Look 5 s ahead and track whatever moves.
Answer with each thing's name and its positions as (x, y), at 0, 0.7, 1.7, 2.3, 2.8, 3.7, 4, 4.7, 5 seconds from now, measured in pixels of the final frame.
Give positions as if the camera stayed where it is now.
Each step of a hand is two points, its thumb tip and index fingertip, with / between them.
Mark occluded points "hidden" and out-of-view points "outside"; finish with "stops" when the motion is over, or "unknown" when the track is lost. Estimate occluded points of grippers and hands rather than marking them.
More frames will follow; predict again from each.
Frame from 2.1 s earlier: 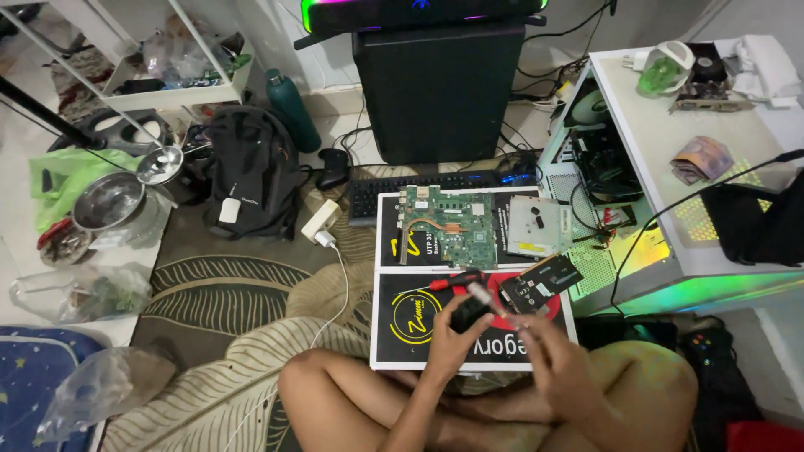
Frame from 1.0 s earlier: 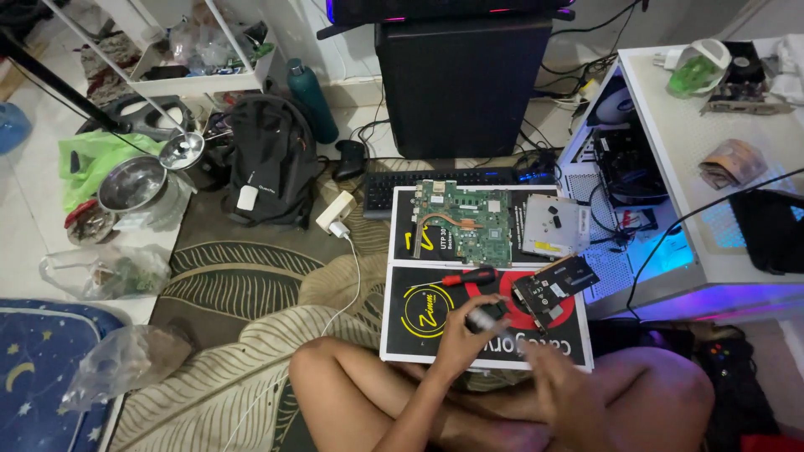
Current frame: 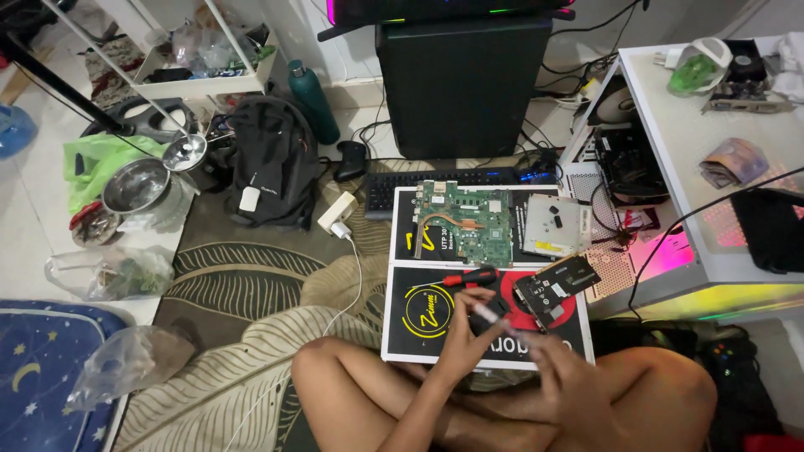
toothbrush: (511, 331) (514, 309) (511, 326) (510, 320) (510, 317) (507, 326) (504, 331) (530, 287) (516, 310)
left hand: (505, 324)/(479, 308) (474, 296)/(488, 286) (472, 290)/(495, 289) (472, 289)/(494, 294) stops
right hand: (540, 359)/(528, 339) (551, 329)/(530, 306) (551, 339)/(524, 318) (550, 337)/(524, 317) (551, 338)/(524, 311) (553, 336)/(527, 318) (548, 338)/(510, 320) (574, 319)/(547, 289) (557, 326)/(531, 304)

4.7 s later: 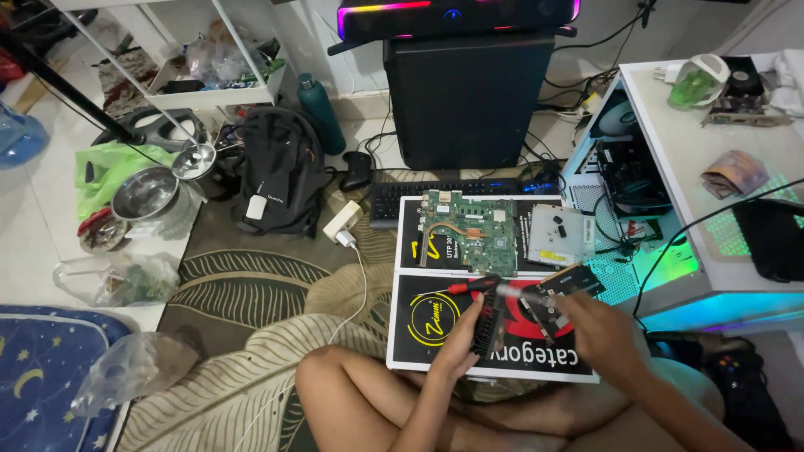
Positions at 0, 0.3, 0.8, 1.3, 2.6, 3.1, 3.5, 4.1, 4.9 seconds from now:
black finned heatsink: (486, 320) (486, 325) (488, 320) (489, 329) (487, 326) (487, 324) (485, 321) (503, 325) (503, 311)
toothbrush: (536, 298) (522, 320) (512, 360) (526, 302) (542, 291) (517, 306) (554, 309) (536, 307) (517, 335)
left hand: (478, 297)/(498, 310) (478, 298)/(500, 307) (478, 297)/(501, 306) (481, 301)/(500, 314) (480, 298)/(496, 306) (481, 300)/(498, 305) (477, 297)/(500, 293) (507, 328)/(501, 294) (518, 347)/(507, 292)
right hand: (581, 331)/(553, 300) (564, 337)/(538, 314) (555, 379)/(528, 353) (561, 326)/(544, 306) (569, 311)/(561, 300) (544, 322)/(536, 309) (583, 326)/(574, 313) (570, 326)/(557, 311) (561, 352)/(532, 331)

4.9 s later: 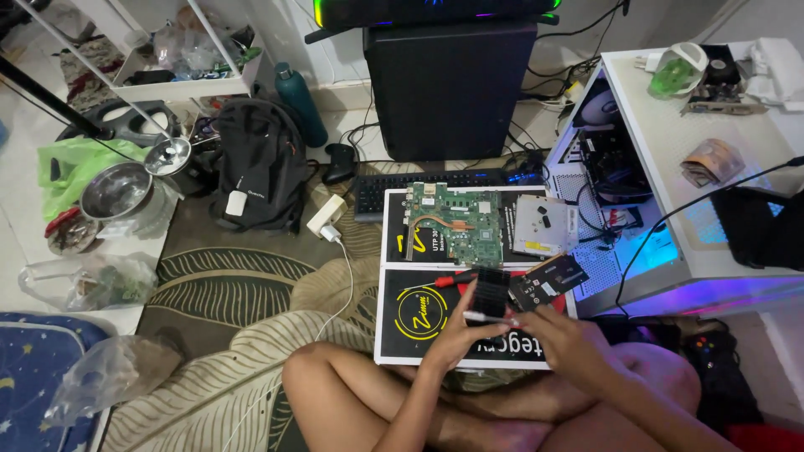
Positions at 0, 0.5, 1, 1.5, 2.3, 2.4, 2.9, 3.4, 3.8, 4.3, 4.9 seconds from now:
black finned heatsink: (489, 298) (492, 302) (486, 301) (486, 305) (479, 292) (479, 301) (480, 313) (476, 313) stops
toothbrush: (502, 320) (513, 299) (518, 277) (504, 289) (549, 287) (532, 295) (492, 341) (508, 328) (505, 325) (493, 326) (500, 351)
left hand: (504, 332)/(492, 278) (506, 336)/(494, 280) (507, 343)/(489, 283) (506, 340)/(488, 284) (494, 312)/(483, 281) (494, 317)/(487, 290) (497, 327)/(486, 304) (500, 327)/(486, 304) (499, 327)/(484, 302) (486, 311)/(481, 303) (476, 309)/(474, 306)
right hand: (546, 335)/(517, 315) (557, 320)/(531, 301) (553, 303)/(535, 287) (534, 304)/(524, 295) (563, 321)/(558, 299) (548, 334)/(545, 315) (512, 370)/(507, 356) (521, 363)/(520, 352) (511, 357)/(515, 344) (496, 349)/(505, 344) (502, 379)/(515, 384)

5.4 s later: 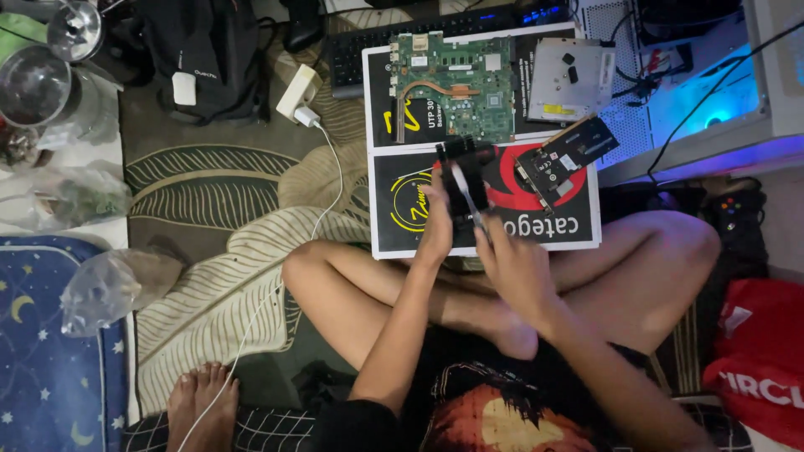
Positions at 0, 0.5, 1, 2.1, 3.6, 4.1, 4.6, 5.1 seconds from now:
black finned heatsink: (464, 180) (466, 174) (463, 176) (465, 187) (473, 177) (475, 179) (477, 181) (477, 167)
toothbrush: (471, 203) (469, 226) (483, 246) (486, 230) (526, 179) (502, 206) (510, 173) (508, 171)
left hand: (424, 183)/(451, 158) (431, 180)/(449, 152) (440, 175)/(455, 155) (455, 167)/(469, 161) (467, 156)/(478, 156) (453, 159)/(477, 164) (468, 173)/(473, 147) (505, 201)/(486, 157)
right hand: (477, 233)/(486, 222) (476, 250)/(486, 243) (495, 272)/(500, 263) (537, 226)/(513, 221) (558, 190)/(544, 184) (545, 198)/(521, 195) (565, 171)/(539, 161) (559, 170)/(535, 159)

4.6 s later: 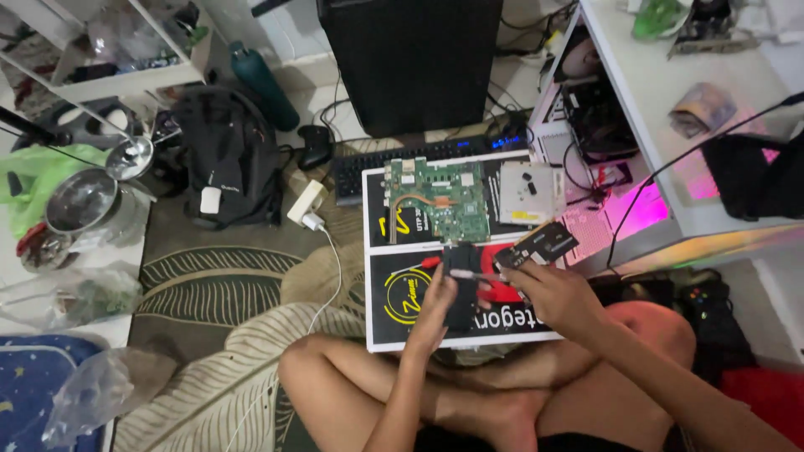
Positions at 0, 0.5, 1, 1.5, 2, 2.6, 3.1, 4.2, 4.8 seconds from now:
toothbrush: (489, 280) (487, 278) (489, 273) (485, 271) (478, 278) (471, 280) (479, 311) (494, 276) (490, 286)
left hand: (453, 279)/(458, 258) (486, 304)/(468, 266) (490, 302)/(463, 260) (487, 305)/(462, 262) (491, 311)/(471, 268) (476, 307)/(468, 279) (406, 274)/(458, 258) (409, 273)/(457, 254) (415, 271)/(462, 256)
right hand: (533, 278)/(512, 270) (529, 278)/(509, 268) (526, 275)/(512, 264) (520, 277)/(503, 270) (504, 286)/(495, 279) (499, 289)/(489, 278) (523, 311)/(493, 298) (532, 303)/(506, 281) (527, 307)/(501, 291)

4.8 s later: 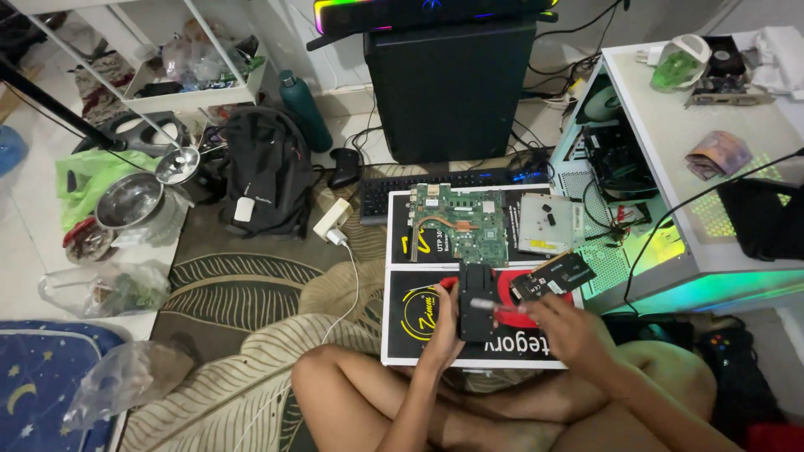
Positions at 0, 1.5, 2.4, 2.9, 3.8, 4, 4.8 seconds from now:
black finned heatsink: (476, 303) (468, 302) (476, 302) (478, 305) (472, 318) (473, 321) (479, 316)
toothbrush: (509, 309) (517, 316) (511, 329) (509, 331) (516, 289) (502, 320) (504, 318)
left hand: (437, 286)/(483, 277) (449, 289)/(481, 282) (454, 288)/(471, 295) (459, 291)/(480, 291) (461, 288)/(486, 289) (461, 293)/(484, 294) (468, 285)/(489, 299)
right hand: (544, 333)/(520, 313) (558, 341)/(531, 316) (548, 337)/(526, 325) (542, 339)/(531, 331) (551, 304)/(529, 292) (539, 323)/(526, 317) (550, 325)/(527, 316)

